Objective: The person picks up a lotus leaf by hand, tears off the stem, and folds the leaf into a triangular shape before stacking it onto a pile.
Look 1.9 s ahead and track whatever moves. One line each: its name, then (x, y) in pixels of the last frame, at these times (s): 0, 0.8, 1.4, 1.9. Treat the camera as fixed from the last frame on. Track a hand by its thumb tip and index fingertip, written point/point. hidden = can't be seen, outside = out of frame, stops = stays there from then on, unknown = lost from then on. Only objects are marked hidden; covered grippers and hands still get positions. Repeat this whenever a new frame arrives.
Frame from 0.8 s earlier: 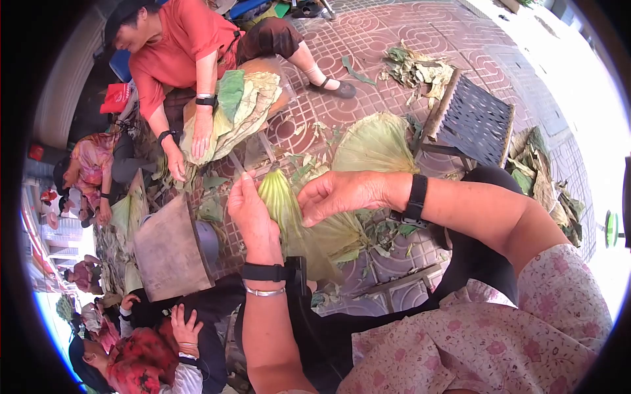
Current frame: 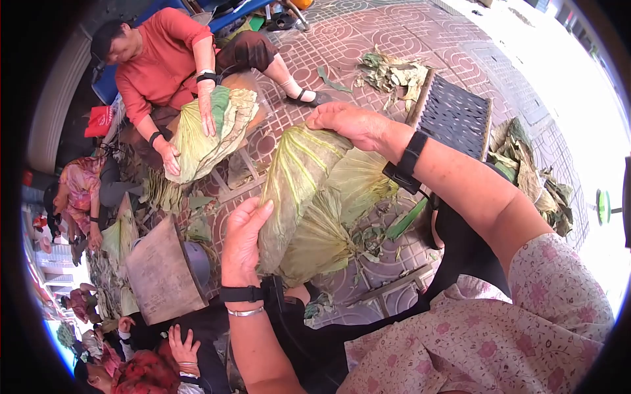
folded green lotus leaf: (294, 182) (293, 165) (322, 208) (266, 200)
left hand: (270, 205)/(273, 200) (222, 198)/(226, 195) (272, 191)/(275, 178) (223, 193)/(224, 180)
right hand: (307, 123)/(306, 126) (328, 94)/(321, 95) (297, 176)/(290, 177) (319, 182)/(310, 179)

